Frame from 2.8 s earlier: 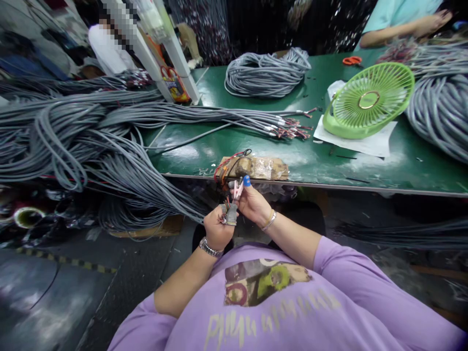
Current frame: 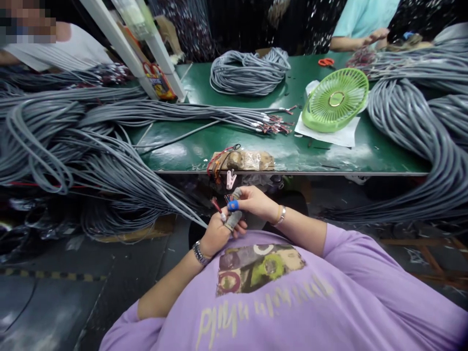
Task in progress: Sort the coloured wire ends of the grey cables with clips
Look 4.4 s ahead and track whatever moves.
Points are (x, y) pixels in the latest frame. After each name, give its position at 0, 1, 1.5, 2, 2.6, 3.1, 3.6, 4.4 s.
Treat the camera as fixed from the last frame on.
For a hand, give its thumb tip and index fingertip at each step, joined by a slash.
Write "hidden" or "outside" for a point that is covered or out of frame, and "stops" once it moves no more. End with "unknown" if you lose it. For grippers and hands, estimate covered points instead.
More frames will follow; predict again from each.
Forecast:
left hand: (241, 212)/(241, 215) (236, 207)/(235, 218) (232, 206)/(235, 218) (232, 207)/(236, 217) (230, 206)/(234, 218) (233, 208)/(235, 220) (237, 212)/(237, 226) (230, 206)/(233, 217)
right hand: (228, 208)/(234, 204) (229, 203)/(234, 203) (228, 204)/(230, 202) (231, 203)/(230, 202) (233, 201)/(232, 200) (228, 205)/(230, 203) (230, 196)/(231, 203) (228, 202)/(231, 202)

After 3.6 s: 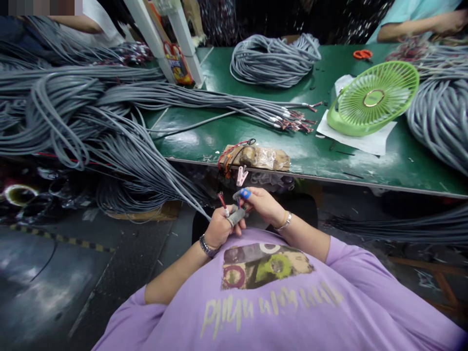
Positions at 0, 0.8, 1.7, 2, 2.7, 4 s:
grey cables with coloured wire ends: (226, 211) (221, 208) (220, 207) (219, 207) (219, 209) (213, 207)
left hand: (245, 210)/(243, 224) (238, 203)/(240, 215) (237, 203)/(240, 214) (236, 203)/(239, 214) (235, 204)/(237, 213) (229, 200)/(231, 206)

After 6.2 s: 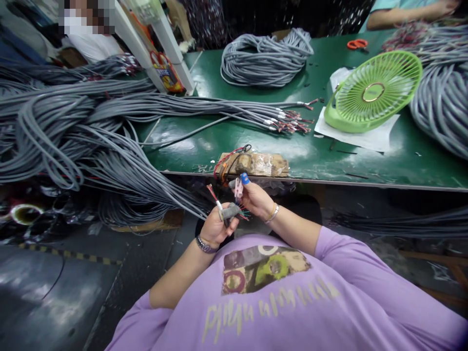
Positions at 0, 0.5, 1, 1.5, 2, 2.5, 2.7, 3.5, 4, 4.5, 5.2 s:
grey cables with coloured wire ends: (219, 207) (218, 214) (219, 211) (218, 214) (216, 211) (217, 211) (215, 214) (218, 211) (212, 216) (216, 211) (218, 215)

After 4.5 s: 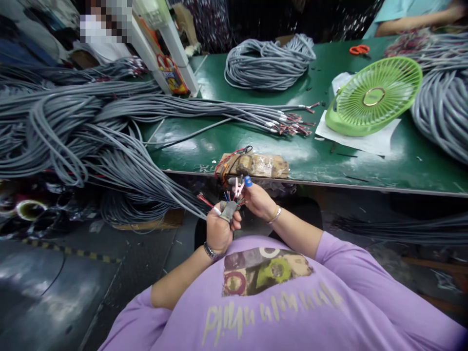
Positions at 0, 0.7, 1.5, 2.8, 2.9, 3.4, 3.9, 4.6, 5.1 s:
grey cables with coloured wire ends: (216, 210) (218, 214) (221, 209) (220, 216) (221, 215) (218, 219) (217, 217) (213, 216) (218, 208)
left hand: (234, 203)/(234, 210) (235, 207)/(234, 214) (238, 202)/(236, 209) (238, 209)/(239, 219) (239, 210)/(242, 219) (238, 215)/(242, 223) (235, 211)/(238, 218) (231, 208)/(232, 215) (237, 204)/(239, 213)
right hand: (246, 176)/(235, 188) (250, 173)/(239, 188) (241, 176)/(234, 184) (241, 210)/(242, 209) (240, 211)/(243, 209) (238, 208)/(237, 209) (235, 208)/(239, 208) (241, 205)/(244, 208) (243, 180)/(240, 192)

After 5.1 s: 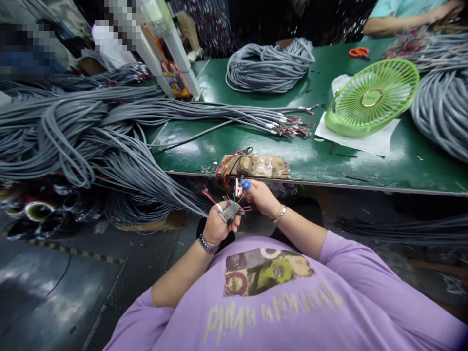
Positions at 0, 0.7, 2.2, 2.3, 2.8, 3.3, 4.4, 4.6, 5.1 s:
grey cables with coloured wire ends: (219, 208) (222, 204) (219, 213) (218, 213) (220, 210) (220, 213) (225, 214) (226, 217) (219, 214)
left hand: (237, 204)/(239, 212) (240, 203)/(242, 211) (236, 207)/(238, 213) (235, 207)/(236, 214) (236, 202)/(238, 210) (236, 205)/(238, 214) (243, 211)/(244, 220) (245, 215)/(247, 225) (238, 210)/(240, 216)
right hand: (243, 180)/(241, 192) (245, 173)/(234, 185) (248, 173)/(234, 185) (245, 175)/(235, 185) (245, 174)/(234, 186) (248, 177)/(236, 190) (241, 207)/(244, 208) (237, 209)/(241, 210) (240, 206)/(243, 207)

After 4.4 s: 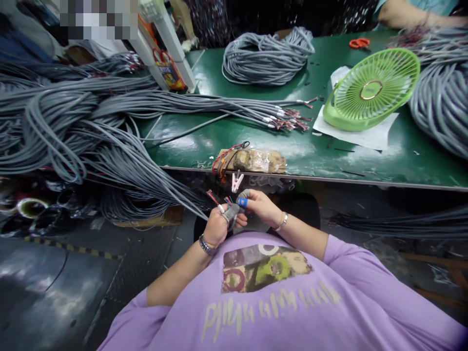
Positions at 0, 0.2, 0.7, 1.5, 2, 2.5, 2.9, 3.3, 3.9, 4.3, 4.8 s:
left hand: (239, 206)/(241, 215) (241, 210)/(243, 219) (234, 205)/(236, 211) (234, 206)/(236, 214) (233, 206)/(236, 213) (232, 206)/(234, 210) (234, 206)/(236, 211) (235, 198)/(237, 205) (236, 198)/(239, 205) (237, 202)/(239, 209) (236, 199)/(238, 205)
right hand: (237, 202)/(240, 203) (233, 204)/(237, 205) (236, 201)/(239, 202) (232, 203)/(236, 203) (231, 201)/(237, 202) (242, 186)/(243, 194) (237, 183)/(233, 192) (241, 167)/(229, 181) (239, 167)/(232, 180) (245, 169)/(231, 182) (243, 168)/(231, 180)

